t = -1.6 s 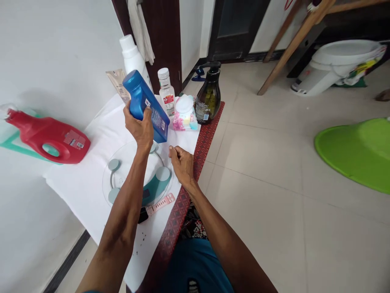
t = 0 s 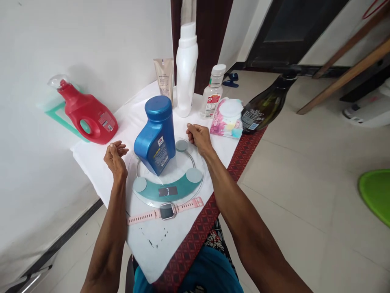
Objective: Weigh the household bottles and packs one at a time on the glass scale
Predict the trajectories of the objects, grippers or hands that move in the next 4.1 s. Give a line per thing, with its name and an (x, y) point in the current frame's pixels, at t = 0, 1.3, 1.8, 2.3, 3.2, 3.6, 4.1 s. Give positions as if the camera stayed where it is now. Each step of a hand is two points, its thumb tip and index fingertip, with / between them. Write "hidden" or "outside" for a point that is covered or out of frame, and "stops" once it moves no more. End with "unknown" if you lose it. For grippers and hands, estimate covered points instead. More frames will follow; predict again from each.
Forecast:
blue plastic bottle: (157, 138) (121, 95) (116, 92) (115, 96) stops
beige squeeze tube: (165, 79) (165, 79) (165, 79) (166, 87) (170, 119) (164, 134) (160, 135)
left hand: (111, 139)/(120, 143) (127, 104)/(118, 104) (128, 84)/(121, 93) unknown
right hand: (184, 119)/(188, 132) (186, 122)/(188, 135) (187, 123)/(189, 135) (188, 125)/(189, 134) (186, 125)/(188, 135) (183, 129)/(187, 136) (189, 129)/(193, 140)

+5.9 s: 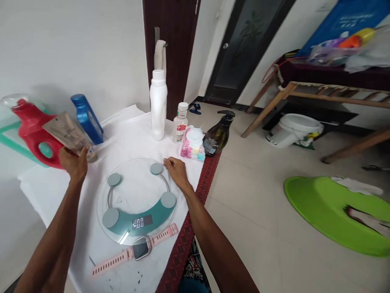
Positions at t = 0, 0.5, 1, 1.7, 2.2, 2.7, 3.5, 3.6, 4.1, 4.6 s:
dark pump bottle: (217, 136) (217, 136) (225, 142) (136, 173) (135, 170) (135, 170) (118, 167) (103, 162) (60, 160) (62, 159)
right hand: (163, 159)/(164, 168) (208, 136)/(240, 133) (216, 131)/(234, 126) (117, 176)/(127, 164) (163, 151)/(163, 152) (166, 149)/(162, 160) (161, 153)/(160, 161) (161, 153)/(160, 161) (158, 153)/(160, 163) (181, 150)/(189, 150)

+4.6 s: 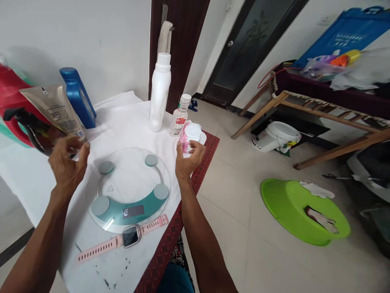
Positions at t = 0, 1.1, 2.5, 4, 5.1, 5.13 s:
pink wet wipes pack: (192, 138) (186, 145) (135, 171) (108, 120) (101, 127) (101, 127)
left hand: (88, 146)/(74, 140) (98, 144)/(104, 156) (100, 145)/(103, 156) (113, 123)/(97, 110) (100, 150)/(101, 154) (100, 150)/(101, 154)
right hand: (179, 142)/(187, 143) (177, 161)/(186, 156) (159, 142)/(161, 154) (164, 140)/(160, 152) (170, 141)/(176, 142) (171, 140)/(180, 140)

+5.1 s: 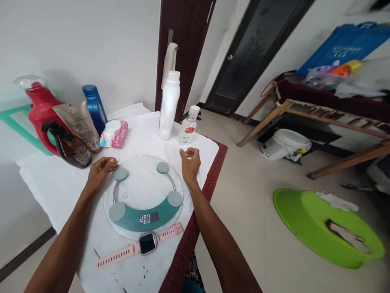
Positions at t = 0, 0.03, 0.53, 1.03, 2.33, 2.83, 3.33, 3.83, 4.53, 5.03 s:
clear bottle with white cap: (189, 126) (189, 126) (191, 126) (193, 136) (142, 167) (142, 167) (142, 167) (141, 168) (86, 139) (94, 139)
left hand: (117, 157)/(116, 161) (118, 158)/(116, 162) (117, 156)/(118, 165) (117, 157)/(117, 168) (116, 154)/(117, 165) (116, 154)/(116, 164) (116, 154)/(116, 164) (155, 194)/(135, 156) (103, 151)/(84, 143) (113, 143)/(88, 136)
right hand: (181, 148)/(187, 150) (183, 148)/(190, 148) (181, 131)/(193, 126) (180, 143)/(192, 137) (184, 149)/(179, 163) (181, 148)/(176, 165) stops

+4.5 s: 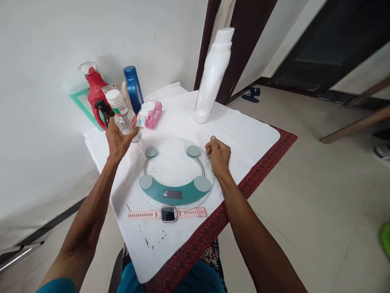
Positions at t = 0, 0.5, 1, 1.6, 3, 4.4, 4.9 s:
white detergent jug with green label: (213, 77) (213, 77) (213, 77) (213, 77) (219, 92) (180, 123) (180, 123)
left hand: (137, 128)/(123, 120) (146, 122)/(126, 115) (161, 133)/(160, 136) (154, 132)/(159, 136) (157, 134)/(158, 137) stops
right hand: (213, 131)/(206, 149) (214, 131)/(206, 149) (213, 131)/(206, 149) (209, 119)/(219, 125) (230, 94)/(240, 102) unknown

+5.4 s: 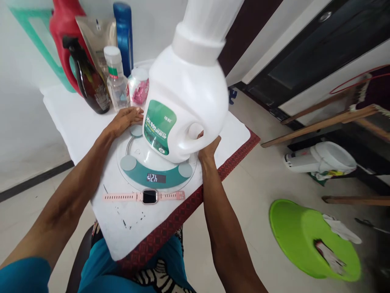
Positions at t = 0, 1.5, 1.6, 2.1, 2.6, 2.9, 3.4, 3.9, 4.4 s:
white detergent jug with green label: (186, 99) (184, 104) (175, 86) (66, 88) (85, 85) stops
left hand: (146, 105)/(143, 113) (180, 118)/(166, 89) (170, 108)/(152, 80) (81, 103)/(51, 88) (98, 100)/(53, 79) (126, 125)/(126, 129) (129, 124)/(133, 122) (142, 121)/(143, 124) (146, 123)/(148, 122)

